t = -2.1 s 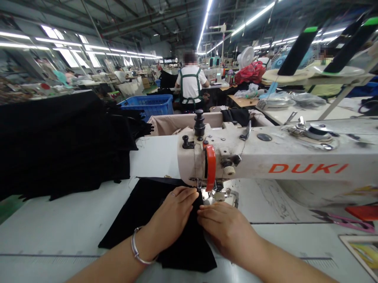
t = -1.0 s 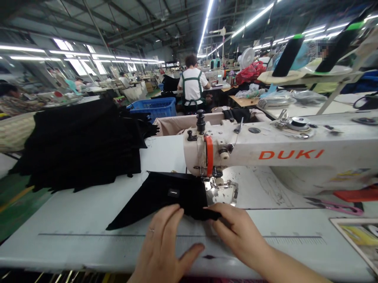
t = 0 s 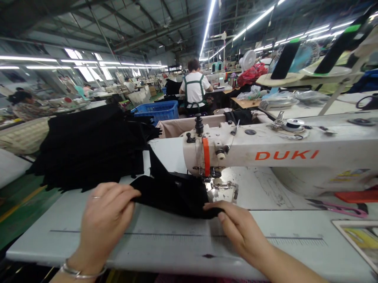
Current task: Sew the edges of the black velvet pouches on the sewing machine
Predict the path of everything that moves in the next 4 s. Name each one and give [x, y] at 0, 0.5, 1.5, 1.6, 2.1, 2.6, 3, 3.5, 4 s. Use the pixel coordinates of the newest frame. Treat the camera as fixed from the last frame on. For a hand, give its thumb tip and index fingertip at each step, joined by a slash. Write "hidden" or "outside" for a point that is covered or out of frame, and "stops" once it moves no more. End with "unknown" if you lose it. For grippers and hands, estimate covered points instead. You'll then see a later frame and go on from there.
black velvet pouch with small label: [174, 193] [170, 209] [171, 209] stops
left hand: [131, 198]/[138, 197] [188, 205]/[213, 198] [202, 256]/[206, 222] [195, 240]/[205, 229] [185, 225]/[198, 227] [177, 214]/[182, 206] [176, 210]/[178, 204] [177, 214]/[182, 206] [182, 218]/[189, 209]
right hand: [220, 217]/[209, 215] [246, 209]/[226, 207] [217, 214]/[210, 216] [219, 219]/[213, 223] [221, 245]/[215, 234] [215, 246]/[213, 252] [209, 243]/[212, 243] [209, 248]/[211, 251] [212, 245]/[212, 247]

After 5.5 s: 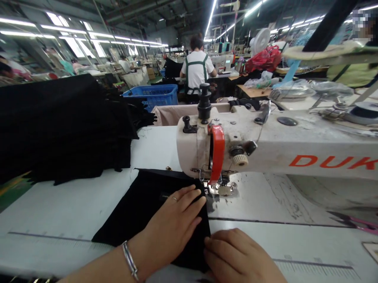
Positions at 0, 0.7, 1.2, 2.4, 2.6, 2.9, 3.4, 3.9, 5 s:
black velvet pouch with small label: [162, 214] [162, 199] [163, 200] [164, 200] [164, 200] [164, 199] [164, 193] [166, 179] [164, 163]
left hand: [197, 218]/[209, 205] [201, 257]/[206, 229] [177, 221]/[190, 217] [195, 253]/[211, 251] [196, 253]/[213, 252] [198, 251]/[211, 252] [193, 242]/[207, 243] [193, 210]/[205, 214] [193, 184]/[203, 186]
right hand: [213, 254]/[203, 253] [212, 248]/[201, 236] [213, 251]/[202, 243] [219, 269]/[207, 265] [218, 269]/[207, 263] [219, 258]/[207, 254] [214, 254]/[203, 248] [213, 228]/[205, 224] [211, 206]/[205, 193]

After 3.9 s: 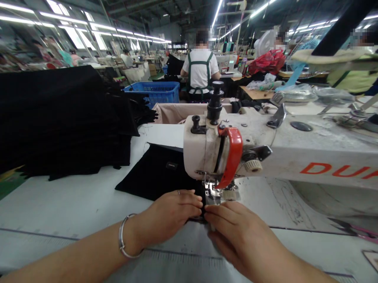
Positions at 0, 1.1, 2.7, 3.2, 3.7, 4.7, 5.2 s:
black velvet pouch with small label: [167, 178] [165, 162] [137, 211] [166, 245] [164, 241] [170, 240] [166, 243]
left hand: [193, 212]/[206, 216] [194, 185]/[204, 187] [179, 196]/[182, 193] [187, 208]/[202, 198] [184, 207]/[208, 203] [197, 217]/[208, 213] outside/[214, 263]
right hand: [215, 231]/[206, 227] [212, 208]/[206, 194] [212, 210]/[205, 199] [208, 221]/[197, 217] [216, 223]/[203, 218] [213, 239]/[207, 237] outside/[201, 282]

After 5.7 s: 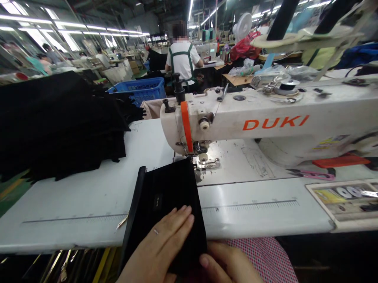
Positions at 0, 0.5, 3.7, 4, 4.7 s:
black velvet pouch with small label: [165, 214] [168, 216] [165, 179] [166, 170] [168, 152]
left hand: [170, 247]/[194, 220] [178, 253]/[206, 230] [189, 218]/[193, 220] [188, 207]/[195, 207] [187, 176]/[193, 177]
right hand: [202, 261]/[198, 262] [188, 261]/outside unknown

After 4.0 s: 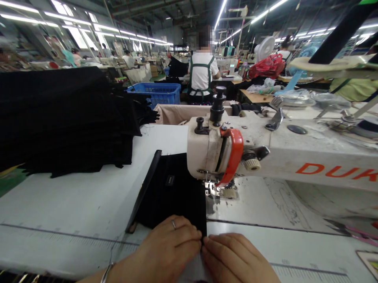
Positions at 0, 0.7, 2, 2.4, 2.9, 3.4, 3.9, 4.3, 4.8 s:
black velvet pouch with small label: [174, 191] [179, 168] [178, 165] [178, 161] [179, 158] [167, 170] [166, 173] [158, 177] [159, 238]
left hand: [196, 251]/[205, 250] [197, 202]/[204, 204] [197, 198]/[201, 200] [196, 188]/[202, 193] [196, 183]/[200, 186] [194, 191]/[204, 192] [191, 192]/[204, 191] [179, 212]/[182, 203] [193, 211]/[207, 201]
right hand: [213, 255]/[202, 249] [210, 217]/[200, 207] [216, 209]/[205, 200] [214, 206]/[205, 193] [214, 206]/[205, 195] [214, 206]/[204, 196] [214, 207]/[205, 196] [214, 207]/[206, 200] [212, 215]/[203, 210]

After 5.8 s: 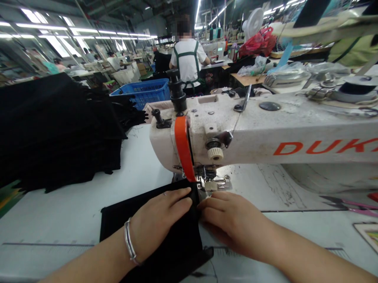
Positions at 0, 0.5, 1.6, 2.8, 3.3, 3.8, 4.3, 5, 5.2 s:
black velvet pouch with small label: [154, 234] [152, 235] [154, 234] [154, 225] [154, 223] [154, 220] [154, 214] [157, 184] [159, 178]
left hand: [180, 209]/[193, 205] [184, 216]/[198, 210] [184, 216]/[196, 216] [192, 224]/[199, 199] [192, 268]/[201, 240] [190, 264]/[201, 243] [196, 257]/[202, 237] [193, 210]/[200, 200] [195, 203]/[200, 194]
right hand: [207, 222]/[203, 224] [209, 215]/[201, 217] [204, 229]/[202, 232] [213, 230]/[201, 236] [221, 261]/[209, 260] [220, 259]/[215, 269] [209, 249]/[196, 239] [204, 213]/[198, 205] [203, 207]/[198, 199]

